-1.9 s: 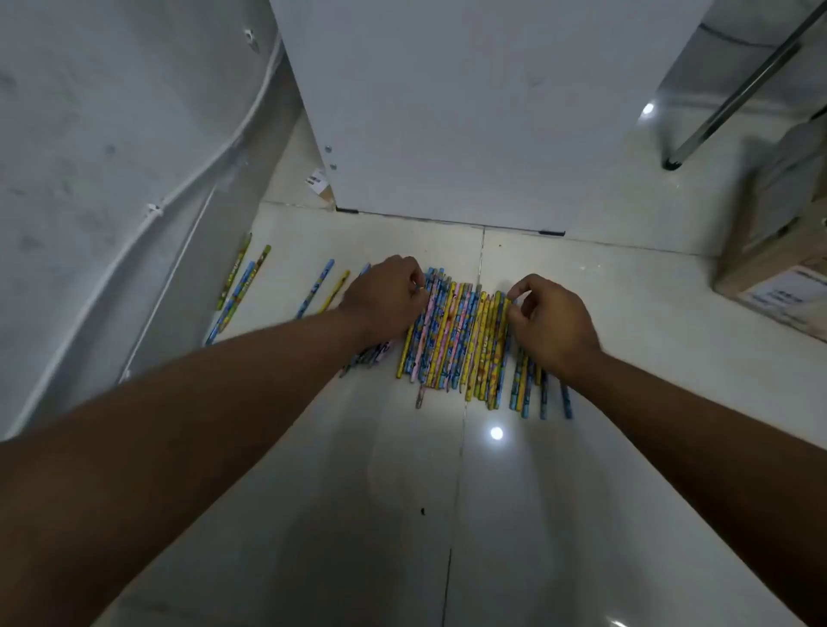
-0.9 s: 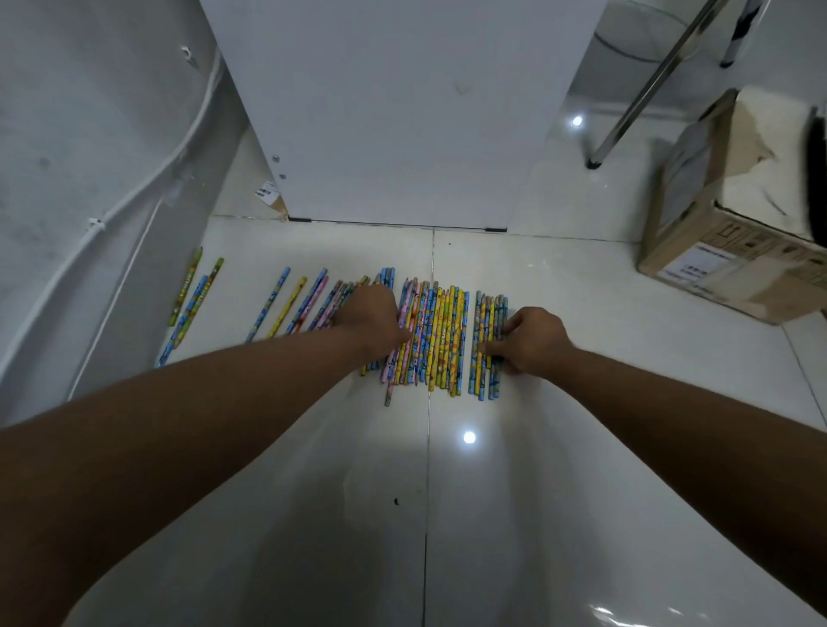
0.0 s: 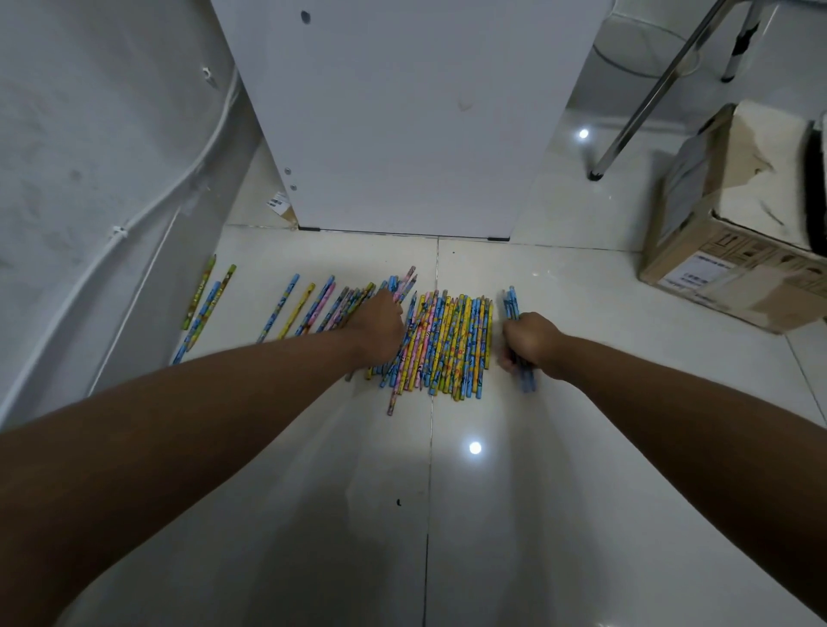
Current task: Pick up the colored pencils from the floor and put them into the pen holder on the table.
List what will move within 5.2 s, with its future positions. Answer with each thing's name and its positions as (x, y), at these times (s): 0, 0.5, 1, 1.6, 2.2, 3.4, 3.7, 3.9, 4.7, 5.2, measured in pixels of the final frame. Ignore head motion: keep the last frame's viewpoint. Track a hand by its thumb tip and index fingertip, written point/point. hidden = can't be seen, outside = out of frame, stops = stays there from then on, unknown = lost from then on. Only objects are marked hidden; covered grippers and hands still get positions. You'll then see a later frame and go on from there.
bunch of pink, yellow and blue pencils: (390, 323) (394, 331) (393, 331) (393, 318) (393, 324) (401, 343) (394, 341) (397, 322) (396, 276) (346, 280)
bunch of mostly blue pencils: (519, 339) (525, 334) (510, 327) (508, 334) (500, 331) (501, 330) (505, 329) (510, 328) (505, 314) (489, 285)
left hand: (394, 305)/(387, 304) (424, 336)/(395, 327) (412, 334)/(395, 337) (421, 307)/(399, 322) (433, 328)/(398, 331) (428, 336)/(403, 334) (423, 330)/(404, 332) (428, 313)/(407, 324) (426, 242)/(416, 267) (375, 242)/(349, 256)
right hand: (514, 340)/(505, 355) (479, 326)/(502, 345) (465, 337)/(490, 342) (479, 330)/(487, 346) (449, 327)/(482, 338) (466, 317)/(475, 341) (474, 311)/(485, 335) (485, 307)/(483, 333) (482, 275)/(490, 306) (467, 228)/(494, 280)

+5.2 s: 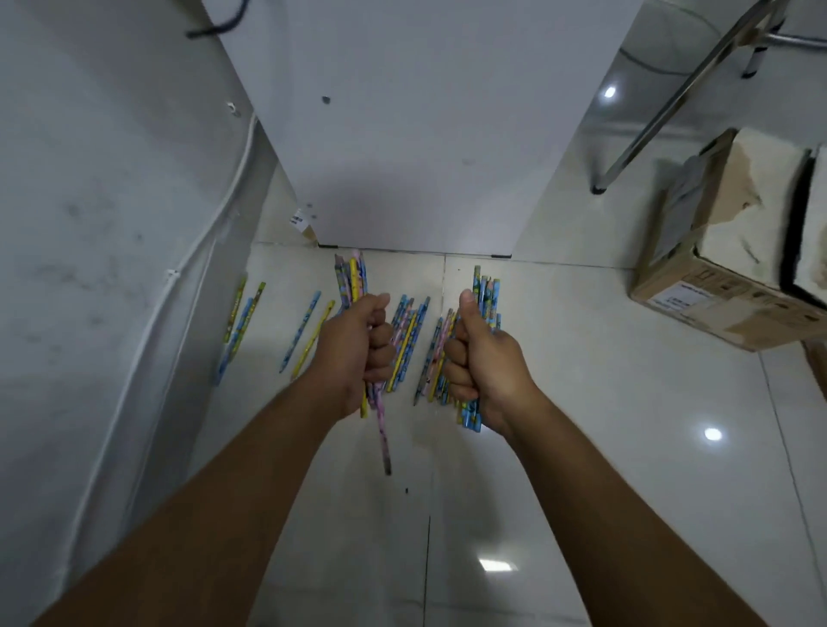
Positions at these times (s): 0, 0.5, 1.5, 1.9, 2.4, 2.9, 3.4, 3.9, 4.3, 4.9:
bunch of pink, yellow and blue pencils: (363, 339) (128, 78) hidden hidden hidden hidden hidden hidden hidden hidden
bunch of mostly blue pencils: (478, 349) outside hidden hidden hidden hidden hidden hidden hidden hidden

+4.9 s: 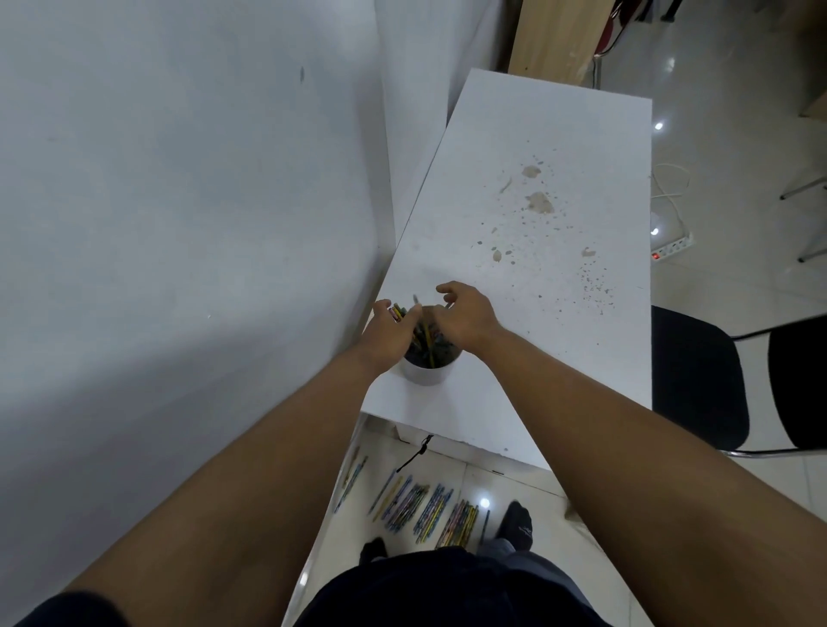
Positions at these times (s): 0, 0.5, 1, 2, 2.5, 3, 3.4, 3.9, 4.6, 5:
left hand: (417, 305)/(390, 302) (410, 349)/(399, 330) (415, 441)/(420, 427) outside (401, 618)/(403, 608) (403, 599)/(405, 591) (427, 551)/(426, 539) (445, 519)/(436, 502) (440, 519)/(431, 513) (439, 517)/(434, 512)
right hand: (431, 308)/(440, 289) (461, 340)/(457, 321) (511, 465)/(505, 444) outside outside (467, 606)/(478, 597) (469, 562)/(481, 554) (461, 532)/(485, 523) (465, 520)/(474, 532) (461, 527)/(469, 534)

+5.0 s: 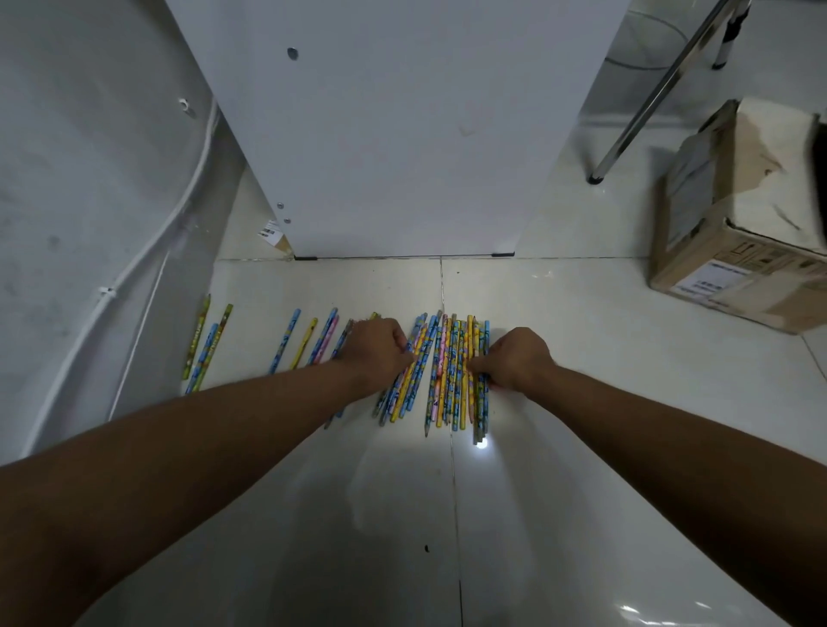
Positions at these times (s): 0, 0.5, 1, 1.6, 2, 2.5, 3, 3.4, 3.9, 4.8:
bunch of blue and pink pencils: (403, 367) (399, 366) (387, 352) (386, 355) (386, 352) (369, 341) (364, 403) hidden hidden hidden
bunch of mostly yellow pencils: (479, 379) (499, 374) (505, 363) (509, 368) (508, 360) (494, 327) (576, 321) hidden hidden hidden
left hand: (413, 358)/(399, 354) (410, 351)/(397, 356) (398, 339)/(394, 343) (418, 361)/(398, 361) (408, 342)/(396, 348) (412, 297)/(408, 324) (508, 216)/(560, 310) unknown
right hand: (465, 365)/(485, 372) (489, 342)/(497, 365) (499, 326)/(493, 351) (488, 322)/(482, 348) (488, 312)/(483, 335) (468, 287)/(491, 310) (571, 165)/(465, 206) unknown

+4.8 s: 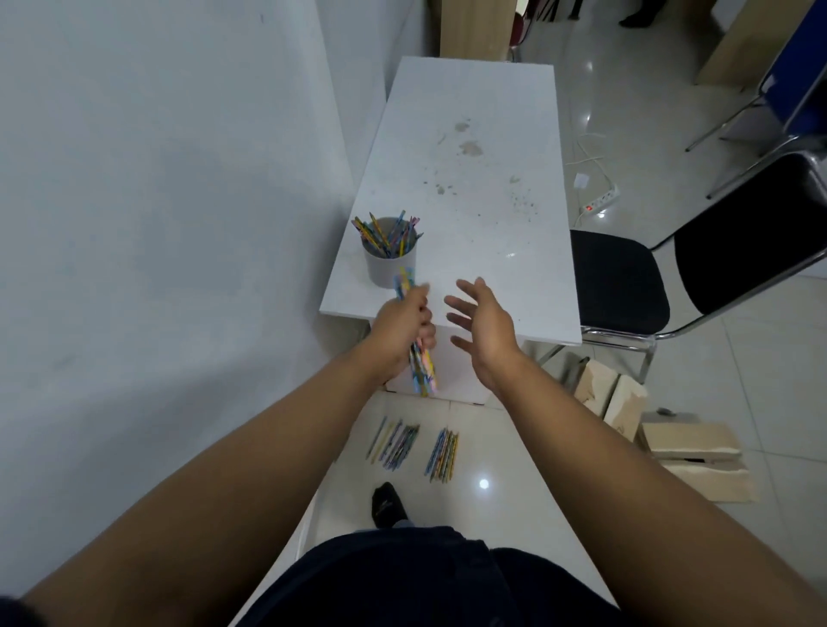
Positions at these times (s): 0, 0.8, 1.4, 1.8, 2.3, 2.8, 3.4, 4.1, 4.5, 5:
bunch of blue and pink pencils: (416, 336) (385, 210) (383, 234) (376, 236) (376, 236) (376, 236) (376, 236) hidden hidden hidden
bunch of mostly yellow pencils: (419, 339) (389, 211) (385, 234) (379, 236) (379, 236) (379, 236) (379, 236) hidden hidden hidden
left hand: (430, 293)/(422, 308) (389, 180)/(390, 206) (386, 215)/(373, 212) (371, 214)/(364, 206) (371, 307)/(375, 299) (380, 388)/(385, 384) (379, 458)/(382, 452) (370, 447)/(368, 439) (390, 463)/(389, 456) (417, 451)/(417, 444)
right hand: (478, 283)/(453, 286) (445, 230)/(424, 246) (457, 250)/(443, 261) (444, 245)/(433, 255) (458, 308)/(452, 311) (494, 385)/(487, 386) (508, 452)/(500, 452) (456, 463)/(457, 454) (447, 467)/(449, 462) (447, 456)/(453, 451)

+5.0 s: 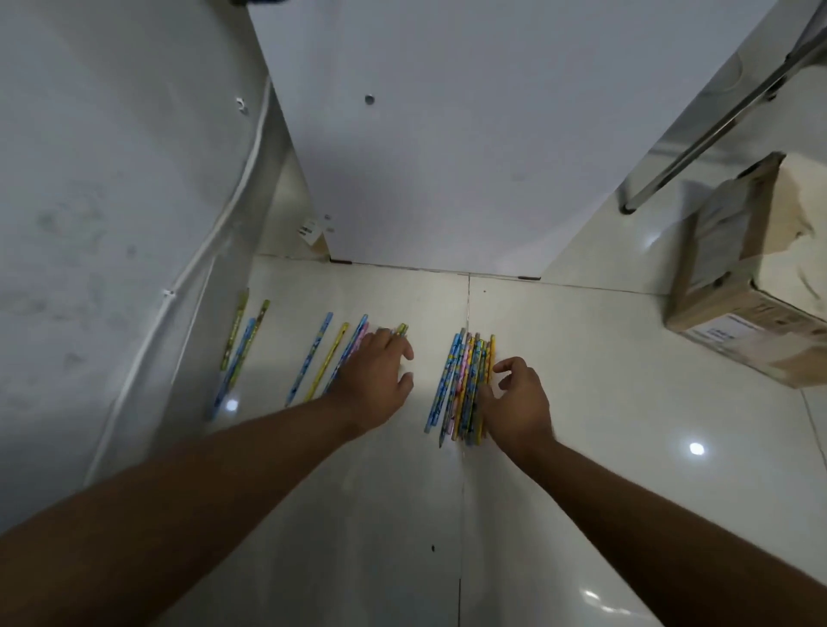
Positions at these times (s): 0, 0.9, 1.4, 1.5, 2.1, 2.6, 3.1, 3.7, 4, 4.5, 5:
small bunch of blue, pink and yellow pencils: (448, 384) (451, 389) (442, 379) (437, 376) (411, 376) (414, 375) (423, 370) (436, 378) (435, 381) (414, 368) (438, 351)
small bunch of yellow and blue pencils: (477, 388) (465, 389) (478, 382) (481, 383) (500, 380) (501, 389) (503, 388) (497, 384) (496, 383) (501, 372) (472, 335)
left hand: (407, 377)/(406, 362) (468, 396)/(447, 379) (447, 375)/(438, 381) (446, 362)/(437, 377) (424, 363)/(418, 373) (447, 390)/(430, 380) (443, 373)/(437, 383) (458, 392)/(451, 381) (459, 389)/(445, 378) (446, 350)/(443, 361) (466, 330)/(486, 346)
right hand: (480, 383)/(494, 372) (457, 376)/(468, 379) (479, 360)/(468, 367) (483, 358)/(470, 371) (448, 374)/(472, 372) (451, 371)/(473, 380) (454, 380)/(474, 381) (487, 345)/(487, 373) (490, 352)/(480, 383) (482, 339)/(487, 349) (471, 300)/(450, 304)

